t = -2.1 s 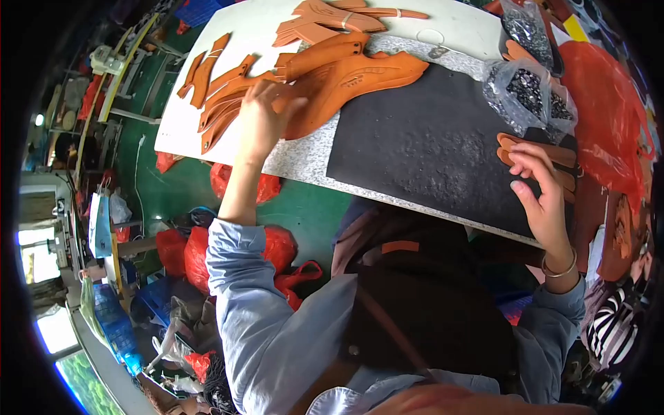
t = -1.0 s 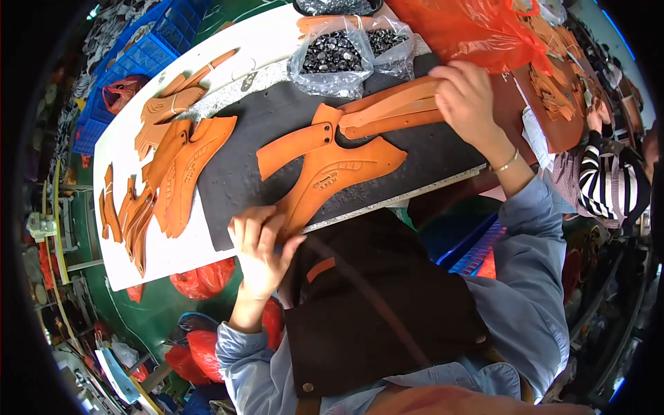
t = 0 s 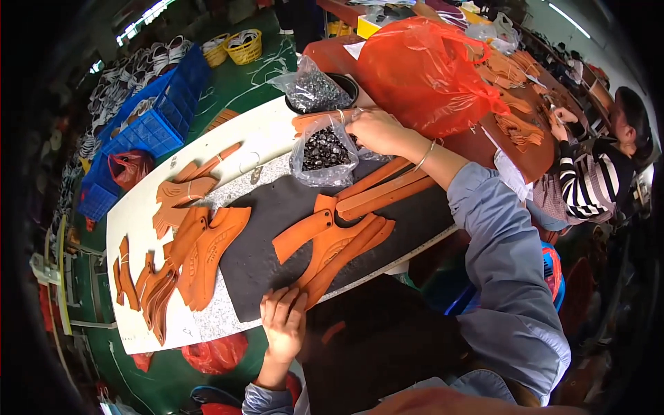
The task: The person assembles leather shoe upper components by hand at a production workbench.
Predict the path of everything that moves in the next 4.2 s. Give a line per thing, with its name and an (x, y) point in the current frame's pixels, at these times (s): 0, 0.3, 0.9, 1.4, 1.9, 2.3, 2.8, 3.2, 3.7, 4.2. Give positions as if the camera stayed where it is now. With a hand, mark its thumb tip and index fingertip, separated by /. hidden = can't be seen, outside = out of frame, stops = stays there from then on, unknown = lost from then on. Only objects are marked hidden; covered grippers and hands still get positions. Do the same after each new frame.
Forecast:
tan leather shoe upper: (330, 247) (325, 245) (335, 248) (308, 261) (300, 260) (333, 256) (328, 259) (300, 268) (303, 286) (303, 286)
tan leather strap: (344, 255) (339, 255) (348, 254) (308, 246) (306, 265) (330, 248) (328, 250) (316, 284) (309, 290) (305, 288)
left hand: (301, 310)/(304, 295) (294, 311)/(299, 295) (303, 302)/(304, 291) (299, 267)/(295, 257) (313, 286)/(304, 266) (306, 292)/(296, 285) (314, 291)/(299, 289) (309, 291)/(301, 288) (313, 293)/(298, 293) (306, 290)/(293, 291)
right hand: (358, 135)/(358, 135) (346, 122)/(347, 121) (348, 128)/(351, 128) (317, 265)/(320, 258) (315, 270)/(320, 262) (336, 147)/(333, 143) (293, 187)/(289, 177) (304, 274)/(306, 274) (312, 303)/(297, 279) (311, 305)/(302, 284)

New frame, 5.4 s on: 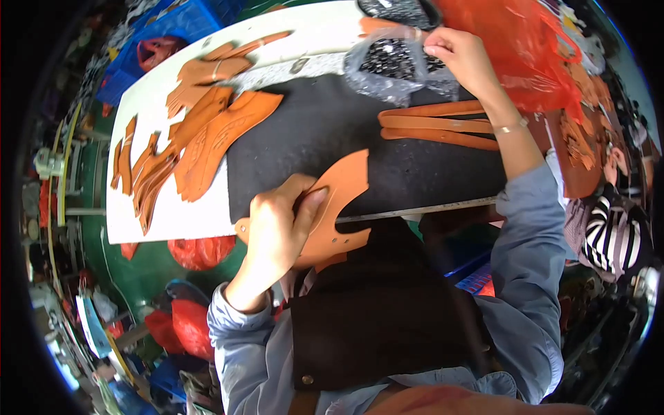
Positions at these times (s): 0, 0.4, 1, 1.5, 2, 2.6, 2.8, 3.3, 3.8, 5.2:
tan leather shoe upper: (330, 213) (326, 229) (314, 206) (319, 215) (250, 221) (245, 232) (311, 238) (129, 220) (149, 185) (149, 185)
tan leather strap: hidden hidden (312, 195) (272, 200) (237, 205) (240, 220) (247, 219) hidden hidden hidden
tan leather shoe upper: (213, 137) (213, 137) (213, 137) (213, 137) (213, 137) (213, 137) (213, 137) (213, 137) (228, 131) (349, 176)
tan leather strap: hidden hidden hidden hidden hidden hidden hidden hidden (419, 122) (341, 177)
left hand: (322, 192)/(315, 188) (324, 199)/(319, 195) (336, 205)/(314, 188) (323, 201)/(309, 194) (342, 221)/(323, 209) (345, 235)/(319, 226) (339, 232)/(314, 225) (176, 153)/(159, 153) (207, 165)/(195, 163) (294, 228)/(287, 204)
right hand: (427, 47)/(428, 45) (352, 179)/(354, 176) (338, 189)/(346, 177) (389, 52)/(383, 47) (337, 193)/(338, 192) (334, 228)/(336, 211) (331, 247)/(333, 217) (337, 218)/(318, 152) (433, 149)/(424, 123) (374, 150)/(378, 150)

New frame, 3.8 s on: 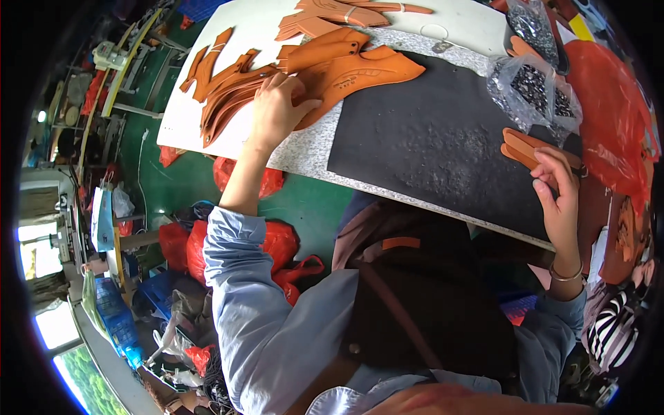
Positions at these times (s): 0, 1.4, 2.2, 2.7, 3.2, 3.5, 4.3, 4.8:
tan leather shoe upper: (342, 78) (449, 170) (467, 170) (453, 165) (450, 165) (441, 160) (468, 169) (469, 167)
tan leather strap: (534, 154) (455, 169) (469, 168) (471, 175) (463, 172) (446, 180) (491, 170) (490, 175)
left hand: (311, 100)/(299, 93) (385, 197)/(399, 173) (400, 203)/(415, 194) (424, 188)/(438, 173) (444, 202)/(447, 174) (446, 206)/(455, 174) (429, 201)/(436, 192) (432, 197)/(436, 191)
right hand: (536, 181)/(538, 156) (492, 159)/(493, 161) (562, 90)/(560, 83) (504, 175)/(501, 174) (461, 189)/(477, 187) (450, 190)/(471, 186) (523, 76)/(510, 64) (523, 93)/(513, 87)

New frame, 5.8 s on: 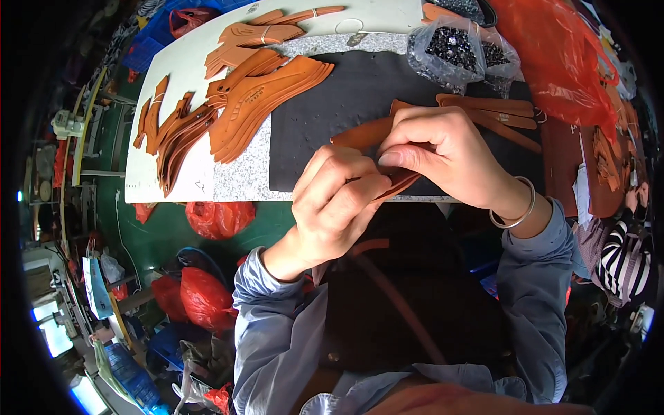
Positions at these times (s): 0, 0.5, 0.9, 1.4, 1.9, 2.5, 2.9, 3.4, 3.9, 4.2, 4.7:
tan leather shoe upper: (384, 156) (383, 174) (382, 182) (381, 179) (389, 200) (390, 196) (384, 189) (390, 201) (382, 175) (373, 187) (368, 186)
tan leather strap: (399, 178) (390, 177) (385, 179) (389, 168) hidden hidden hidden (407, 161) (388, 160) (294, 173) (291, 170)
left hand: (385, 194)/(383, 181) (391, 186)/(376, 174) (389, 187)/(371, 178) (378, 186)/(373, 160) (385, 188)/(375, 185) (389, 181)/(379, 180) (380, 164)/(377, 154) (394, 188)/(384, 177) (412, 172)/(391, 156) (386, 175)/(373, 168) (381, 176)/(368, 167)
right hand: (382, 152)/(384, 151) (377, 206)/(391, 168) (375, 208)/(398, 181) (413, 174)/(413, 158) (490, 52)/(490, 49) (487, 42)/(483, 37) (457, 115)/(456, 110) (436, 161)/(452, 155) (412, 160)/(430, 156) (456, 60)/(451, 50) (436, 53)/(428, 42)

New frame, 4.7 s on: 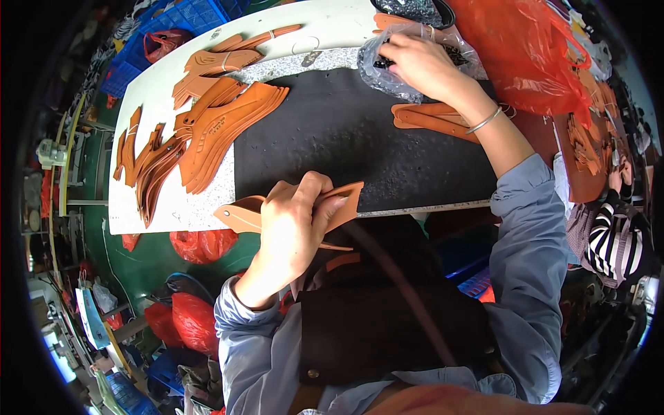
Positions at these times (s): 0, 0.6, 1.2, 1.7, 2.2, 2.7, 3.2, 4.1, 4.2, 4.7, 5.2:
tan leather shoe upper: (327, 210) (327, 212) (264, 213) (247, 227) (249, 226) (306, 244) (252, 253) (155, 174) stops
tan leather strap: (252, 201) (256, 200) (261, 193) (242, 206) (248, 208) (250, 219) (241, 227) hidden hidden hidden hidden
tan leather shoe upper: (218, 127) (218, 127) (218, 127) (218, 127) (218, 127) (218, 127) (218, 127) (216, 121) (213, 126) (359, 164) (364, 162)
tan leather strap: hidden hidden hidden hidden hidden hidden (446, 128) (446, 128) (446, 129) (450, 125) (378, 180)
left hand: (339, 199)/(325, 191) (350, 205)/(335, 200) (371, 228)/(351, 213) (367, 249)/(343, 230) (362, 250)/(341, 235) (360, 243)/(334, 231) (337, 233)/(314, 224) (191, 154)/(184, 154) (190, 167)/(183, 165) (316, 190)/(306, 177) (312, 222)/(317, 205)
right hand: (393, 63)/(384, 53) (411, 37)/(404, 27) (356, 195)/(358, 198) (346, 210)/(361, 213) (344, 218)/(355, 215) (345, 231)/(351, 218) (325, 244)/(327, 213) (483, 121)/(483, 110) (483, 119)/(485, 111) (481, 132)/(487, 130) (430, 168)/(436, 165)

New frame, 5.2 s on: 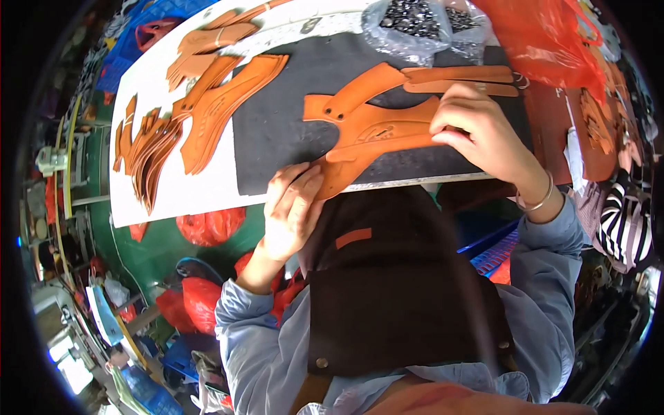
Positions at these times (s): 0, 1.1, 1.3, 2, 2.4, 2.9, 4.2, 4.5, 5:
tan leather shoe upper: (368, 130) (361, 137) (351, 143) (378, 138) (380, 136) (375, 143) (346, 170) (337, 154) (345, 190)
tan leather strap: (384, 146) (361, 145) (340, 146) (398, 133) (400, 135) (387, 149) (337, 175) (341, 148) hidden
left hand: (317, 196)/(320, 177) (323, 170)/(319, 153) (331, 161)/(332, 143) (329, 177)/(325, 163) (332, 179)/(329, 164) (335, 182)/(334, 164) (345, 181)/(323, 173) (290, 170)/(257, 126) (340, 187)/(330, 184)
right hand: (439, 133)/(445, 130) (390, 120)/(399, 114) (364, 158)/(369, 152) (398, 28)/(397, 22) (402, 20)/(402, 20) (376, 75)/(360, 80) (342, 194)/(341, 165) (396, 150)/(400, 139) (444, 23)/(449, 22)

